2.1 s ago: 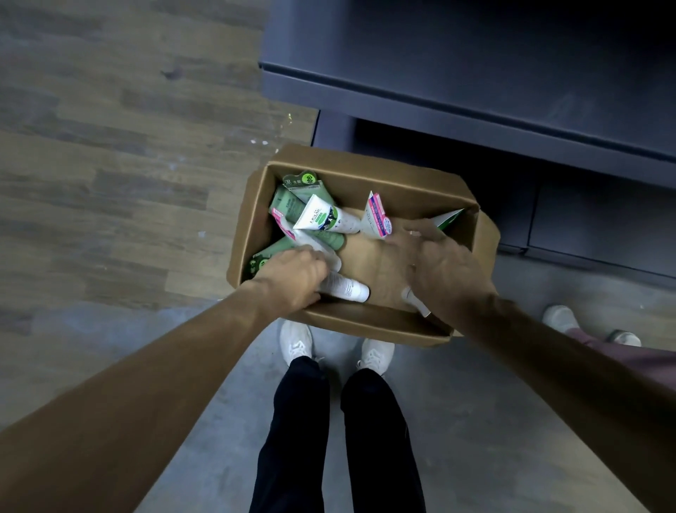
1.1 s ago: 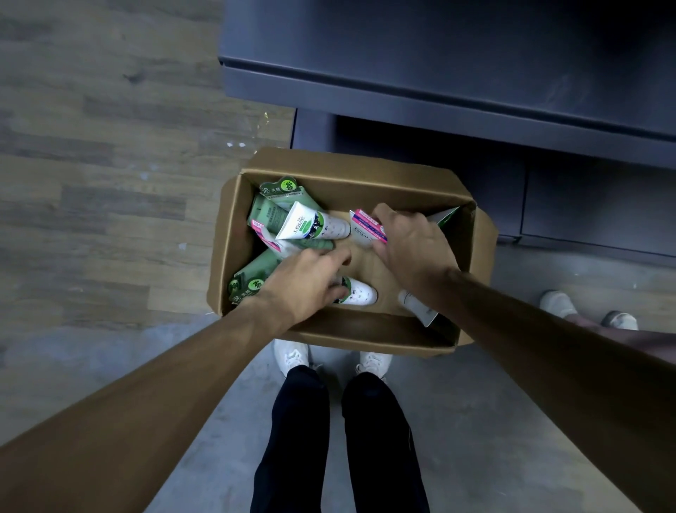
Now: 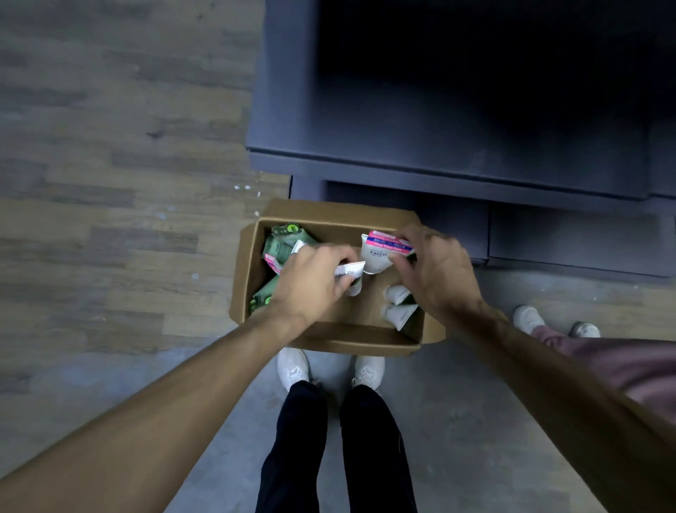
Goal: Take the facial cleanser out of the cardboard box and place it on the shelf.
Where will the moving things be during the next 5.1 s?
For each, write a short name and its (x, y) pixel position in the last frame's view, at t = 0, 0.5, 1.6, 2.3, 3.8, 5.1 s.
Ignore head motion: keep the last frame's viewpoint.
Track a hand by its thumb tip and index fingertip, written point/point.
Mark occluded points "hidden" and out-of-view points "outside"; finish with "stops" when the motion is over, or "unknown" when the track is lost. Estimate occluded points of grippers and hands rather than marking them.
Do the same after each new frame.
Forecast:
white tube with green label: (351, 273) (358, 186) hidden hidden hidden hidden
white tube with pink and blue top: (381, 252) (450, 182) hidden hidden hidden hidden
left hand: (351, 273)/(355, 261) (366, 172)/(368, 154) unknown
right hand: (392, 253)/(393, 236) (477, 185)/(478, 154) unknown

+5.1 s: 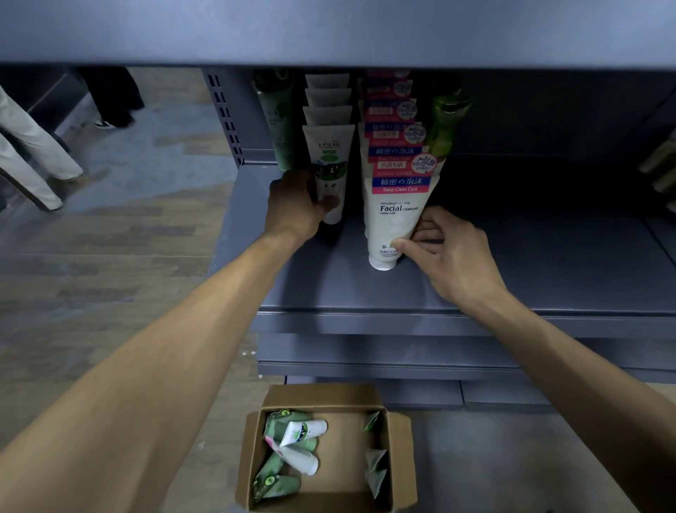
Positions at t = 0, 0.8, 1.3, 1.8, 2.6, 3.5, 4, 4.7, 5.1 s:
white tube with pink and blue top: (393, 220) (393, 221) (395, 201) stops
green tube with dark top: (279, 486) (279, 486) (279, 486) (279, 486) (279, 486) (289, 479) (291, 480) (299, 464) (286, 448)
white tube with pink and blue top: (293, 457) (293, 457) (293, 457) (293, 457) (293, 457) (293, 457) (284, 450) (323, 449) (336, 444)
left hand: (335, 197)/(317, 177) (329, 211)/(310, 191) (321, 348)/(324, 317) (269, 465)/(274, 429) outside/(260, 493) (282, 483)/(286, 476) (287, 485)/(285, 474) (293, 471)/(290, 457) (279, 455)/(277, 439)
right hand: (394, 240)/(407, 221) (389, 257)/(414, 223) (378, 344)/(400, 305) (346, 457)/(367, 411) (337, 494)/(342, 468) (310, 471)/(309, 456) (285, 462)/(292, 446) (326, 460)/(327, 444) (342, 457)/(343, 444)

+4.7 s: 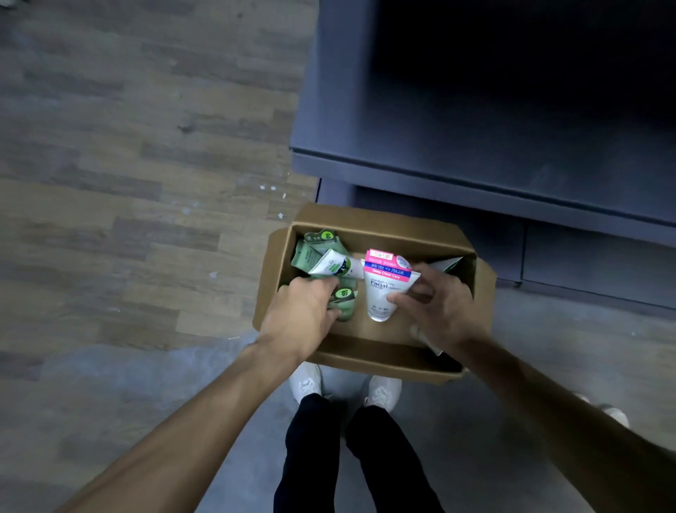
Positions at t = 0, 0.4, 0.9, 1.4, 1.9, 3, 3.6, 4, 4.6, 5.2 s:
green tube with dark top: (343, 299) (355, 259) hidden hidden hidden hidden hidden hidden hidden hidden
white tube with pink and blue top: (386, 286) (503, 252) hidden hidden hidden hidden hidden hidden hidden hidden
left hand: (339, 306)/(334, 288) (349, 262)/(345, 235) unknown
right hand: (390, 300)/(394, 279) (509, 282)/(540, 249) unknown

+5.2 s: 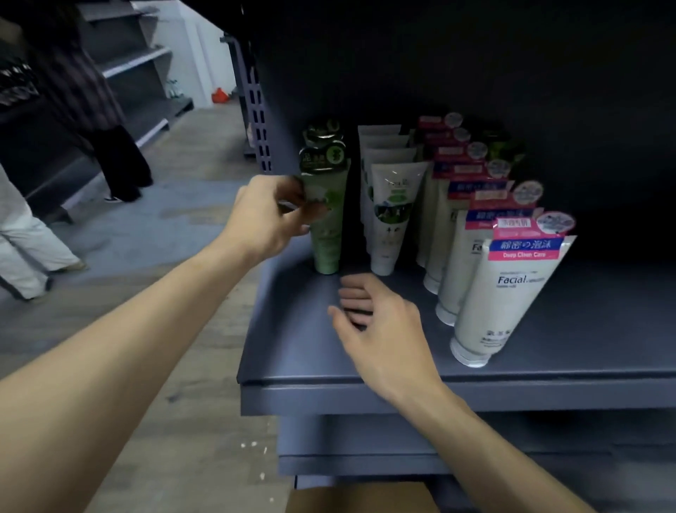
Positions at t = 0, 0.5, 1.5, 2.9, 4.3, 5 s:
green tube with dark top: (326, 209) (328, 186) (324, 184) hidden hidden hidden
left hand: (325, 206)/(312, 211) (328, 183)/(315, 188) (328, 189)/(318, 184) outside outside outside
right hand: (332, 306)/(339, 279) (337, 293)/(347, 267) (321, 299)/(347, 272) outside/(378, 512) outside outside

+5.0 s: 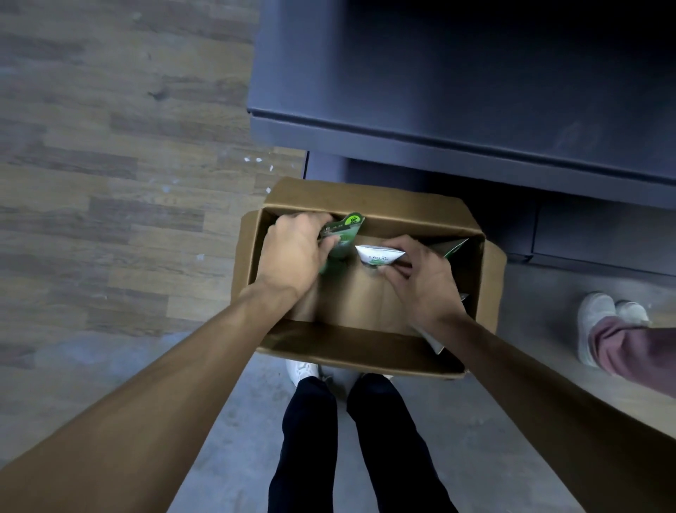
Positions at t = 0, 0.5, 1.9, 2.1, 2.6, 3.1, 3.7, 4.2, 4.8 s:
white tube with green label: (378, 256) (437, 247) hidden hidden hidden hidden hidden hidden hidden
left hand: (336, 230)/(330, 213) (323, 199)/(308, 198) unknown
right hand: (381, 268)/(381, 250) (441, 270)/(444, 226) unknown

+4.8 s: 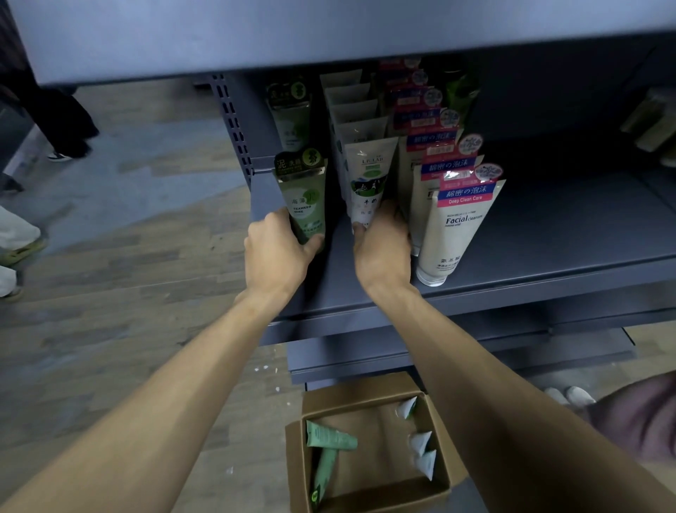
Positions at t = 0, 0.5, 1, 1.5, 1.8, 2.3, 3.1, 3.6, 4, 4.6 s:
green tube with dark top: (304, 195) (303, 189) (303, 157) (302, 152) (299, 148) (301, 164) (301, 164) (301, 164) (301, 164) hidden
left hand: (321, 232)/(299, 228) (319, 226)/(299, 221) (317, 196)/(297, 199) (313, 191)/(300, 198) (310, 186)/(296, 194) (322, 242)/(299, 212) (371, 387)/(353, 348) (359, 493)/(338, 448) outside/(343, 493) (381, 500)/(364, 476)
right hand: (361, 221)/(384, 207) (356, 242)/(380, 229) (355, 257)/(370, 238) (350, 263)/(363, 241) (360, 268)/(369, 245) (365, 270)/(375, 247) (417, 352)/(425, 317) (436, 453)/(444, 406) (453, 472)/(455, 433) (422, 449)/(415, 431)

